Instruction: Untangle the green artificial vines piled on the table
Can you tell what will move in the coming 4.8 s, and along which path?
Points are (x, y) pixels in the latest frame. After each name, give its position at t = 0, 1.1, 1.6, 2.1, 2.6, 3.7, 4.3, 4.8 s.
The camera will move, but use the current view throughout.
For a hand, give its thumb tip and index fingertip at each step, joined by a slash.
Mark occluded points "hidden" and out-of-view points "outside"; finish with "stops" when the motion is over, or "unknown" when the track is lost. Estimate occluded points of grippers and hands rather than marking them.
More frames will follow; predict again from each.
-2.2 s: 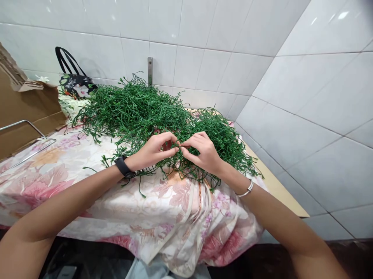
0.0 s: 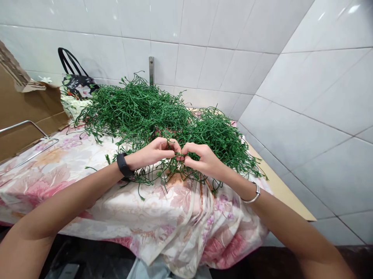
green artificial vine strand: (177, 155) (181, 160) (160, 139) (149, 108) (174, 61) (165, 116) (171, 132) (173, 140)
left hand: (179, 154)/(180, 156) (184, 164)/(172, 169) (163, 134)/(165, 138) (153, 106)/(155, 106) (172, 64)/(180, 72) (177, 119)/(180, 105) (173, 132)/(177, 129) (179, 148)/(184, 139)
right hand: (185, 157)/(183, 159) (186, 164)/(194, 168) (229, 124)/(221, 123) (216, 110)/(221, 94) (148, 152)/(138, 132) (198, 119)/(192, 117) (186, 143)/(185, 135) (188, 144)/(185, 143)

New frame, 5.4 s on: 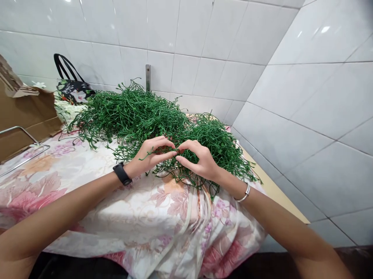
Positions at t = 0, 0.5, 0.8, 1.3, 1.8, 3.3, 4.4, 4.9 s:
green artificial vine strand: (166, 150) (173, 155) (176, 159) (174, 158) (173, 162) (165, 146) (159, 143) (158, 143)
left hand: (177, 155)/(178, 151) (177, 158)/(182, 155) (175, 160)/(176, 157) (175, 157)/(174, 159) (176, 158)/(173, 162) (174, 148)/(176, 142) (171, 144)/(171, 138) (171, 144)/(171, 138)
right hand: (178, 158)/(178, 153) (179, 156)/(179, 155) (180, 157)/(179, 157) (179, 155)/(179, 156) (178, 156)/(184, 162) (214, 123)/(209, 123) (198, 134)/(201, 120) (192, 131)/(195, 118)

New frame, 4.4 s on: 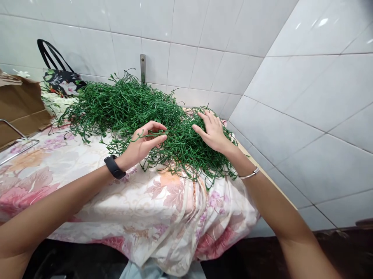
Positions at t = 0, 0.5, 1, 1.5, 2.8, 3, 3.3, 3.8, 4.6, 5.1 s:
green artificial vine strand: (154, 136) (154, 136) (153, 136) (152, 134) (164, 139) (169, 146) (158, 141) (151, 135) (164, 139) (164, 139)
left hand: (167, 136)/(167, 130) (167, 137)/(167, 131) (167, 136)/(167, 131) (166, 135)/(166, 128) (170, 140)/(167, 147) (171, 144)/(164, 153) (165, 139)/(156, 151) (166, 132)/(168, 132) (171, 145)/(174, 133) (172, 144)/(172, 137)
right hand: (195, 126)/(198, 113) (189, 124)/(192, 111) (186, 129)/(188, 115) (200, 119)/(191, 96) (180, 139)/(180, 144) (177, 142)/(180, 149) (184, 134)/(186, 141) (201, 125)/(192, 116) (173, 145)/(178, 142) (176, 142)/(178, 144)

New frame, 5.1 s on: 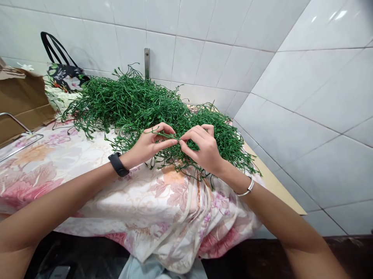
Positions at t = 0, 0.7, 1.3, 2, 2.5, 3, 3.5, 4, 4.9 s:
green artificial vine strand: (169, 137) (175, 142) (173, 151) (172, 147) (173, 146) (172, 146) (172, 143) (168, 142) (160, 135)
left hand: (178, 143)/(177, 135) (178, 146)/(182, 141) (174, 146)/(174, 148) (174, 143)/(171, 149) (174, 143)/(171, 149) (173, 141)/(172, 146) (173, 140)/(172, 145) (170, 138)/(166, 145) (173, 134)/(176, 124)
right hand: (182, 141)/(183, 143) (180, 143)/(182, 143) (178, 144)/(185, 152) (178, 144)/(183, 155) (179, 144)/(183, 155) (180, 142)/(184, 153) (179, 141)/(185, 152) (207, 121)/(215, 137) (210, 118)/(208, 116)

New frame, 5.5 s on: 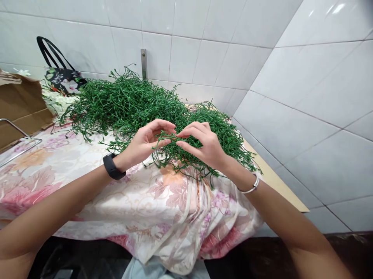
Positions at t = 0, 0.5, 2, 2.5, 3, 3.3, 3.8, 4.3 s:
green artificial vine strand: (168, 137) (176, 129) (178, 149) (214, 119) (248, 84) (301, 38) (276, 44) (211, 47)
left hand: (174, 141)/(176, 128) (171, 135)/(171, 131) (174, 150)/(168, 155) (166, 135)/(161, 144) (164, 106)/(165, 103) (203, 104)/(208, 101) (218, 90)/(220, 94) (191, 69)/(192, 83)
right hand: (180, 142)/(181, 138) (191, 130)/(189, 132) (176, 149)/(182, 153) (200, 122)/(199, 131) (274, 71)/(265, 71) outside outside (247, 13)/(232, 14)

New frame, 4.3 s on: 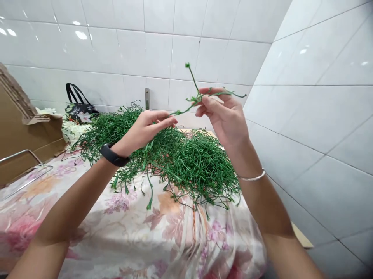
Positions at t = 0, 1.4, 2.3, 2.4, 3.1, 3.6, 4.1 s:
green artificial vine strand: (189, 107) (178, 126) (183, 124) (182, 125) (185, 123) (186, 119) (312, 91)
left hand: (177, 119)/(179, 126) (176, 127)/(174, 128) (179, 128)/(173, 130) (180, 130)/(173, 131) (181, 130)/(175, 133) (184, 121)/(178, 130) (177, 116)/(174, 123)
right hand: (207, 94)/(201, 89) (177, 128)/(177, 127) (180, 127)/(181, 132) (180, 127)/(182, 133) (185, 125)/(183, 128) (182, 122)/(183, 128) (331, 66)/(313, 81)

